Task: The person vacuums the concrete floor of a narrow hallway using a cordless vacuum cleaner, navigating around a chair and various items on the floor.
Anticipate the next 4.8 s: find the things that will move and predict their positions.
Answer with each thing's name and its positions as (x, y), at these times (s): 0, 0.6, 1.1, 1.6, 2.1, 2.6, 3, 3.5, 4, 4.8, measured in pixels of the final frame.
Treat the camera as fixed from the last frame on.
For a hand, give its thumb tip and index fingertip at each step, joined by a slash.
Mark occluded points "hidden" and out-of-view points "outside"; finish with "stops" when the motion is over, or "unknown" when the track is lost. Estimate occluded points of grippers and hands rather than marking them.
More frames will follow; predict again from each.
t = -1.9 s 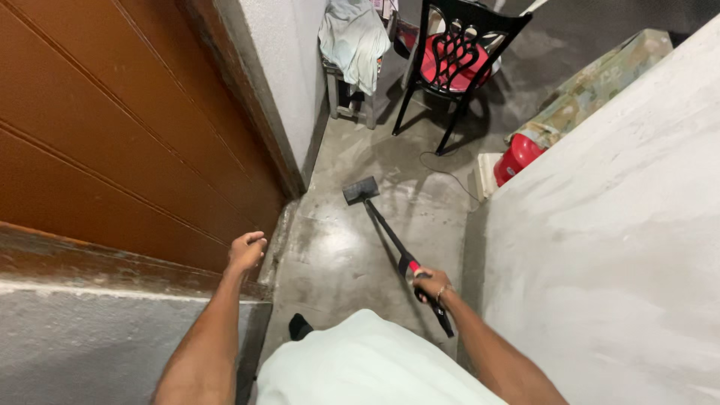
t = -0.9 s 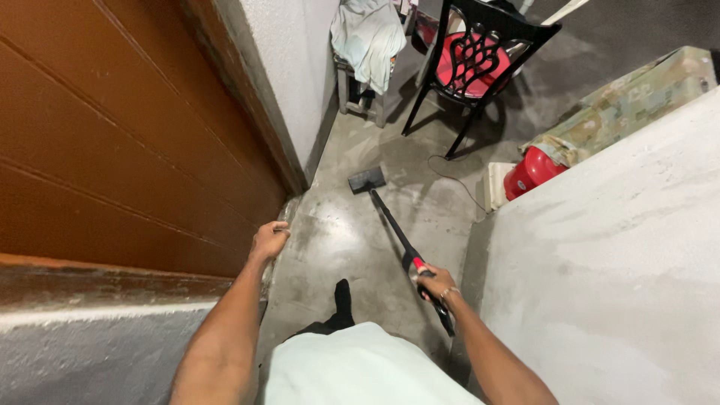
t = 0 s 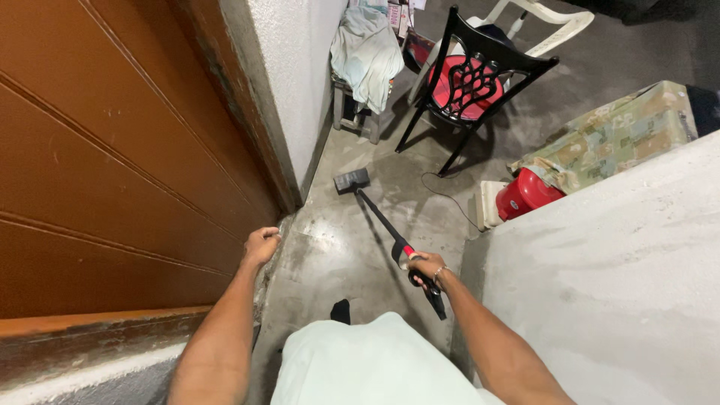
black and red cordless stick vacuum: (394, 234) (398, 241) (418, 254) (419, 240) (421, 281) (410, 289) (387, 301) (379, 321) (384, 346) (408, 334)
left hand: (277, 237)/(274, 230) (286, 235)/(283, 226) (291, 238)/(287, 229) (299, 263)/(294, 253) (292, 305)/(286, 294) (277, 287)/(275, 275) (263, 297)/(263, 285) (268, 295)/(271, 282) (279, 285)/(284, 274) (281, 263)/(283, 253)
right hand: (407, 267)/(407, 262) (418, 278)/(415, 263) (432, 289)/(431, 279) (426, 268)/(426, 266) (433, 313)/(430, 306) (420, 322)/(417, 321) (386, 336)/(387, 332) (379, 367)/(382, 356) (381, 400)/(388, 381) (409, 383)/(414, 367)

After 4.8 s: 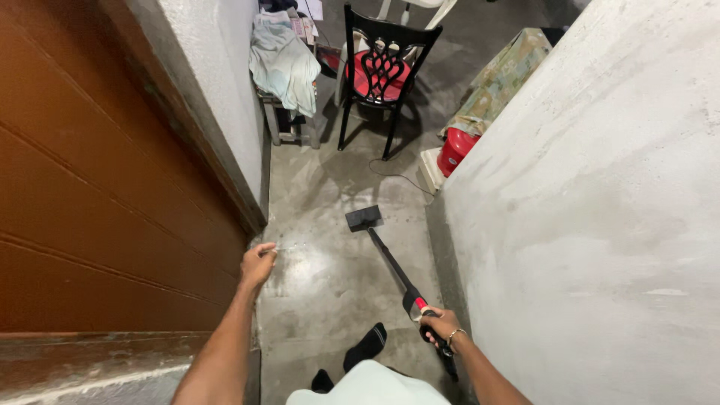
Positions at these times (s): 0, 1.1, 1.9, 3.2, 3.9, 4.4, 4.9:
black and red cordless stick vacuum: (406, 281) (411, 232) (403, 232) (447, 279) (462, 267) (453, 269) (446, 304)
left hand: (274, 253)/(273, 245) (286, 238)/(284, 233) (270, 228)/(269, 222) (291, 215)/(292, 210) (300, 215)/(299, 210) (304, 249)/(302, 243) (288, 272)/(286, 264)
right hand: (421, 321)/(421, 308) (423, 265)/(421, 259) (409, 262)/(410, 259) (456, 314)/(454, 310) (469, 297)/(466, 295) (458, 300)/(457, 297) (457, 346)/(457, 335)

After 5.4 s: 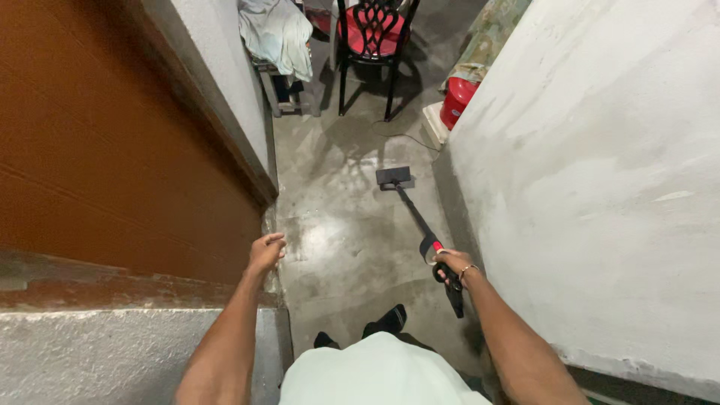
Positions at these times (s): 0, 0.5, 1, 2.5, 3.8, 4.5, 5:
black and red cordless stick vacuum: (425, 228) (393, 241) (389, 229) (360, 185) (376, 151) (384, 158) (367, 155)
left hand: (283, 243)/(283, 235) (279, 251)/(280, 244) (266, 233)/(264, 228) (245, 206)/(242, 202) (278, 204)/(269, 202) (282, 198)/(289, 196) (291, 183)/(296, 185)
right hand: (433, 259)/(434, 254) (405, 268)/(404, 265) (410, 254)/(407, 249) (386, 201)/(382, 195) (399, 168)/(398, 168) (409, 171)/(407, 170) (396, 165)/(390, 164)

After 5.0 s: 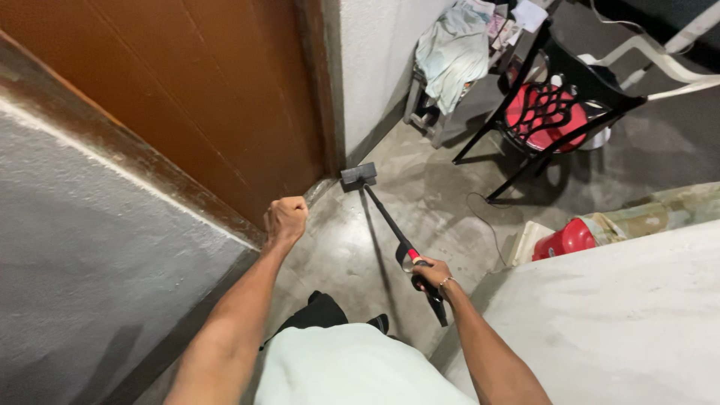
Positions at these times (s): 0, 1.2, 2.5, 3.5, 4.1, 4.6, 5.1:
black and red cordless stick vacuum: (401, 236) (334, 291) (325, 294) (325, 297) (331, 274) (345, 272) (368, 291)
left hand: (299, 206)/(303, 211) (249, 258)/(263, 249) (219, 284)/(239, 267) (218, 296)/(237, 280) (227, 280)/(243, 264) (226, 262)/(240, 249) (225, 254)/(238, 239)
right hand: (414, 269)/(412, 261) (331, 329)/(337, 319) (318, 330)/(323, 321) (316, 330)/(323, 324) (325, 305)/(327, 307) (338, 308)/(343, 306) (360, 338)/(368, 326)

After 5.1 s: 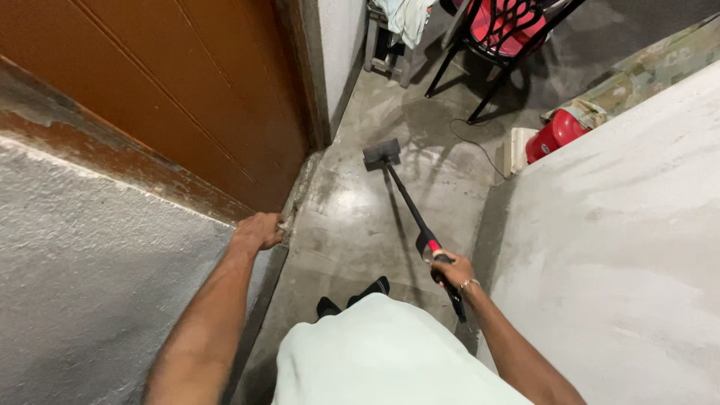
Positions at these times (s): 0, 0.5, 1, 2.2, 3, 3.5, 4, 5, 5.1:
black and red cordless stick vacuum: (421, 223) (430, 173) (440, 194) (425, 188) (437, 207) (445, 205) (436, 218) (438, 271) (432, 282)
left hand: (279, 236)/(282, 219) (299, 222)/(301, 208) (311, 209)/(314, 197) (318, 171)/(327, 166) (339, 168)/(346, 163) (321, 190)/(325, 182) (311, 202)/(314, 193) (299, 202)/(305, 190) (295, 206)/(304, 193)
right hand: (431, 264)/(432, 253) (437, 209)/(440, 208) (444, 235)/(461, 232) (418, 225)/(431, 227) (426, 240)/(440, 241) (436, 236)/(450, 238) (434, 246)/(446, 249) (421, 309)/(435, 301) (418, 322)/(430, 314)

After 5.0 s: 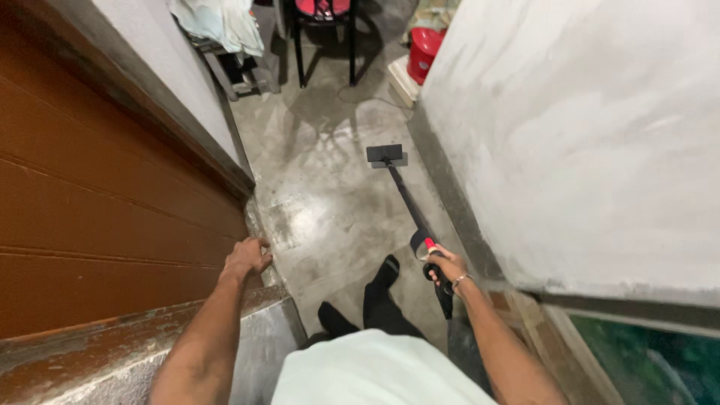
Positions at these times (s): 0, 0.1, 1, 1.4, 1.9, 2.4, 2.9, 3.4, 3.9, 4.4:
black and red cordless stick vacuum: (417, 219) (420, 231) (430, 222) (439, 205) (443, 208) (432, 215) (430, 209) (427, 202) (430, 201) (435, 214)
left hand: (268, 256)/(265, 242) (268, 261)/(266, 245) (294, 242)/(293, 229) (305, 245)/(303, 232) (325, 257)/(321, 244) (311, 258)/(306, 245) (302, 263)/(297, 250) (306, 253)/(302, 240) (315, 258)/(312, 244) (308, 272)/(305, 258)
right hand: (427, 259)/(433, 243) (433, 269)/(437, 255) (446, 258)/(448, 244) (456, 236)/(453, 223) (462, 236)/(461, 222) (444, 237)/(444, 238) (441, 235)/(444, 234) (434, 230)/(436, 229) (438, 230)/(438, 226) (445, 245)/(445, 240)

